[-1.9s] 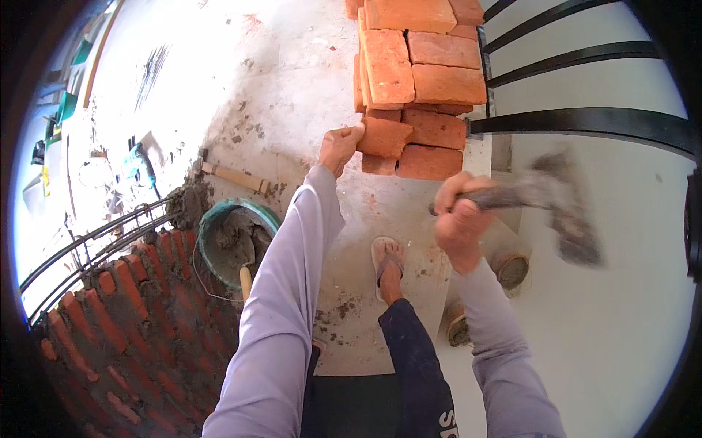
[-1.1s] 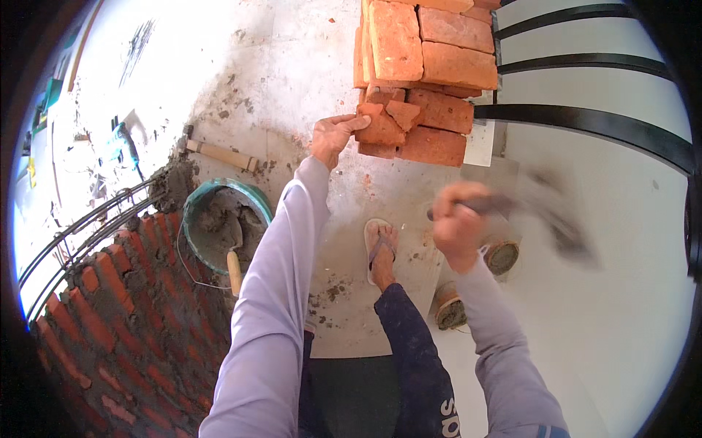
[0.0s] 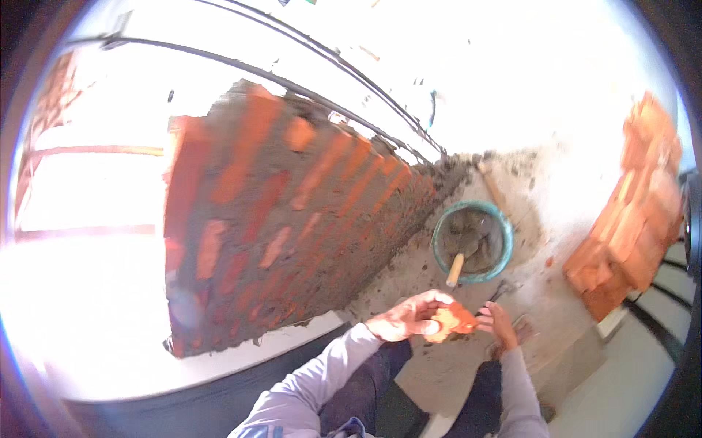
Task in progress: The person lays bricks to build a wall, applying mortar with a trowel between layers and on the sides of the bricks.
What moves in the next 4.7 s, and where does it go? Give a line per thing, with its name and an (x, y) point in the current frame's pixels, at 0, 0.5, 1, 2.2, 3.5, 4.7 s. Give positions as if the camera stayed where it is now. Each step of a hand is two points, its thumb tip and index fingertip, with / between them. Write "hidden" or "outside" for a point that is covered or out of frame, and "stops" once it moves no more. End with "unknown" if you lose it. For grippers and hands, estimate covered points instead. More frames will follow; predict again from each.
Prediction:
dark-handled hammer: (495, 297) (483, 310) stops
broken red brick piece: (453, 321) (163, 194) (263, 79) (292, 91) (277, 99) hidden
left hand: (439, 327)/(455, 303) (137, 229)/(154, 189) (235, 78)/(263, 69) (258, 85)/(278, 80) (243, 96)/(265, 87) (373, 378)/(379, 350)
right hand: (490, 304)/(486, 303) (135, 279)/(201, 138) (231, 96)/(262, 73) (270, 98)/(296, 84) (297, 77)/(321, 78) (466, 271)/(478, 268)

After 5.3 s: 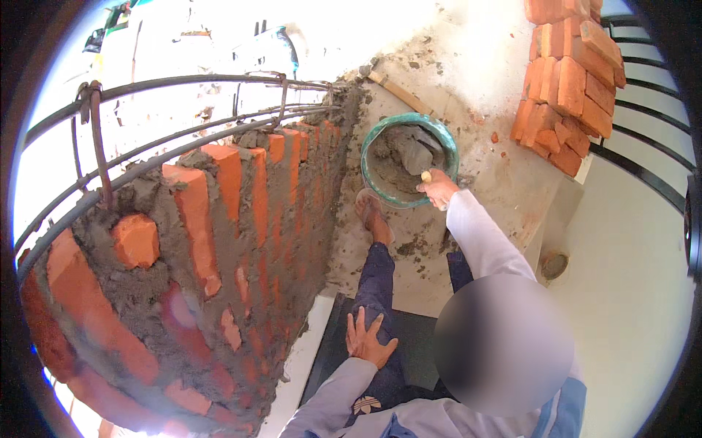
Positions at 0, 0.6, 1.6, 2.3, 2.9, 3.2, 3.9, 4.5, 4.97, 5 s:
wooden-handled trowel: (423, 172) (483, 213) outside hidden hidden outside (334, 358) outside hidden hidden
left hand: (396, 342)/(380, 317) (431, 335)/(412, 317) (97, 315)/(152, 286) (87, 335)/(137, 286) (103, 334)/(128, 280) (139, 415)/(164, 389) (133, 387)/(159, 360) (112, 360)/(147, 324) (32, 264)/(77, 198) (30, 253)/(82, 184)
right hand: (418, 190)/(424, 182) (505, 254)/(498, 223) outside unknown

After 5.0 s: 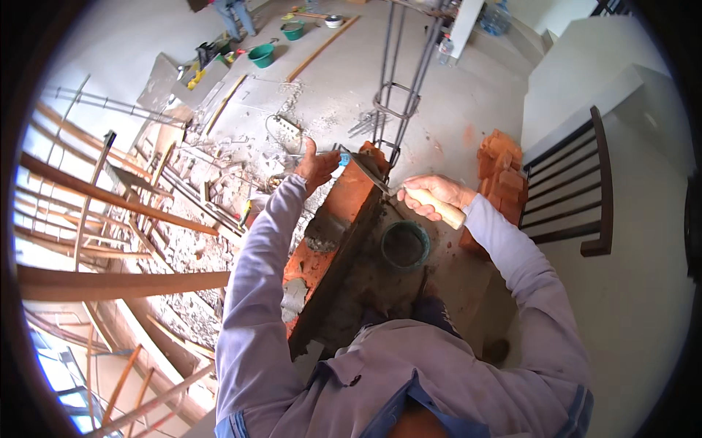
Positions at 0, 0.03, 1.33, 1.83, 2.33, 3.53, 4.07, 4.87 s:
wooden-handled trowel: (393, 193) (392, 193) (418, 184) (423, 174) (426, 193) (409, 155) (385, 268) (372, 270)
left hand: (304, 137)/(336, 155) (309, 135)/(343, 155) (326, 133)/(361, 152) (328, 139)/(359, 155) (331, 136)/(361, 154) (234, 204)/(256, 206) (287, 294)/(289, 280) (365, 347)/(369, 339)
right hand: (404, 187)/(401, 202) (406, 184)/(401, 201) (430, 208)/(429, 190) (431, 188)/(440, 185) (434, 198)/(445, 201) (433, 166)/(432, 156) (399, 284)/(403, 274) (388, 276)/(391, 268)

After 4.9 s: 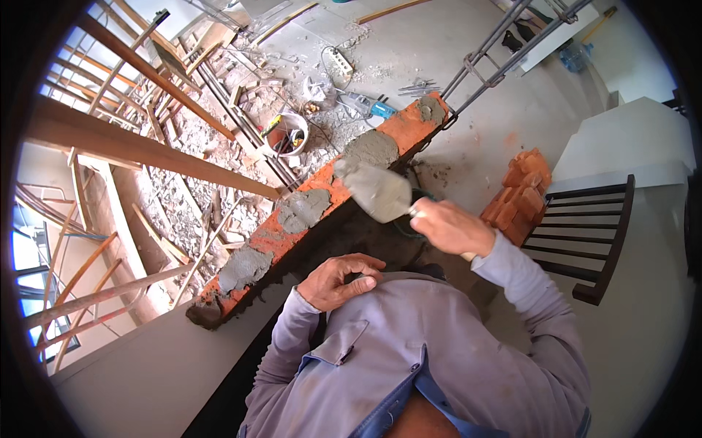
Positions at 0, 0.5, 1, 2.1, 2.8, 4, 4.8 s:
wooden-handled trowel: (406, 208) (395, 106) (423, 160) (405, 227) (416, 233) (478, 216) (471, 154)
left hand: (376, 283)/(378, 278) (379, 267)/(381, 269) (367, 304)/(364, 301) (380, 318)/(369, 306) (380, 319)/(371, 308) (394, 292)/(382, 286) (356, 302)/(346, 301)
right hand: (420, 220)/(424, 214) (420, 109)/(419, 108) (440, 180)/(438, 171) (412, 234)/(414, 232) (418, 241)/(418, 241) (496, 233)/(487, 224) (480, 174)/(480, 159)

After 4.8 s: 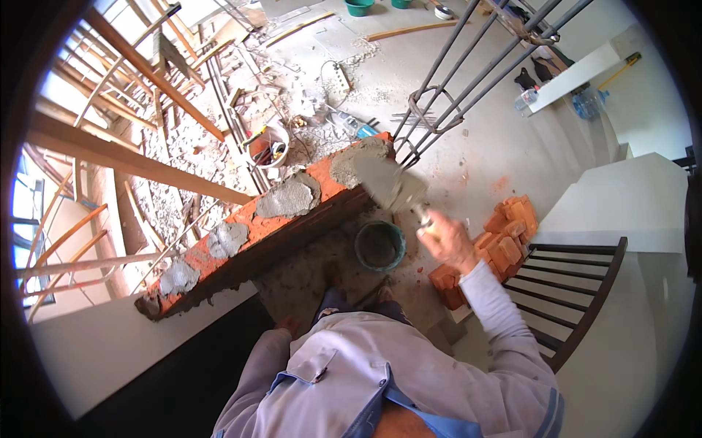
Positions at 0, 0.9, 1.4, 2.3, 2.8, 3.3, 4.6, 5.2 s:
wooden-handled trowel: (415, 205) (465, 233) (523, 179) (498, 131) (494, 145) hidden (480, 170) (450, 204)
left hand: (300, 324)/(293, 320) (305, 295)/(304, 295) (392, 294)/(385, 292) (436, 268)/(424, 271) (409, 207)/(376, 213) (493, 46)/outside (439, 174)/(386, 172) (418, 298)/(408, 310)
right hand: (421, 228)/(425, 211) (470, 243)/(468, 253) (524, 183)/(525, 188) (495, 133)/(498, 135) (481, 146)/(482, 147) (443, 100)/(443, 94) (469, 173)/(463, 159) (467, 214)/(458, 205)

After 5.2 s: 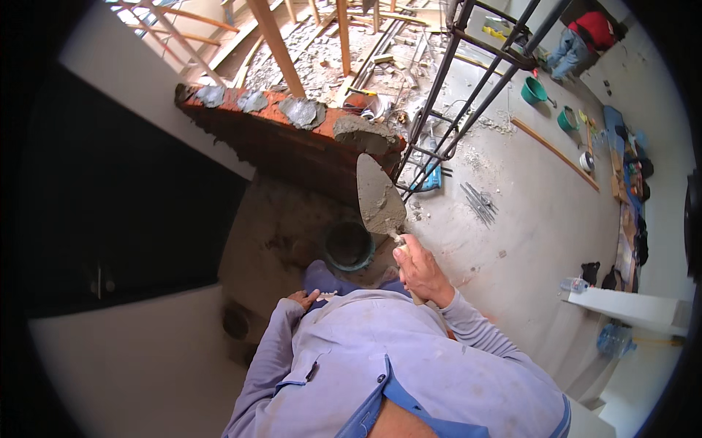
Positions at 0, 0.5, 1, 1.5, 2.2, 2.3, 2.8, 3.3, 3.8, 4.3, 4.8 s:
wooden-handled trowel: (394, 233) (357, 205) (304, 201) (366, 258) (336, 251) (335, 249) (332, 261) (351, 212) (349, 179) (364, 190) (332, 96)
left hand: (318, 293)/(306, 296) (283, 242)/(280, 243) (247, 254)/(252, 244) (235, 248)/(242, 236) (227, 239)/(236, 230) (227, 240)/(236, 230) (238, 248)/(245, 235) (248, 251)/(251, 244) (238, 226)/(241, 222) (227, 203)/(230, 199) (252, 219)/(255, 219)
right hand: (397, 254)/(401, 243) (353, 224)/(351, 224) (291, 218)/(296, 222) (355, 262)/(356, 263) (331, 251)/(332, 254) (330, 251)/(332, 253) (323, 272)/(325, 268) (345, 246)/(349, 232) (333, 199)/(346, 196) (356, 205)/(365, 208) (328, 122)/(335, 96)

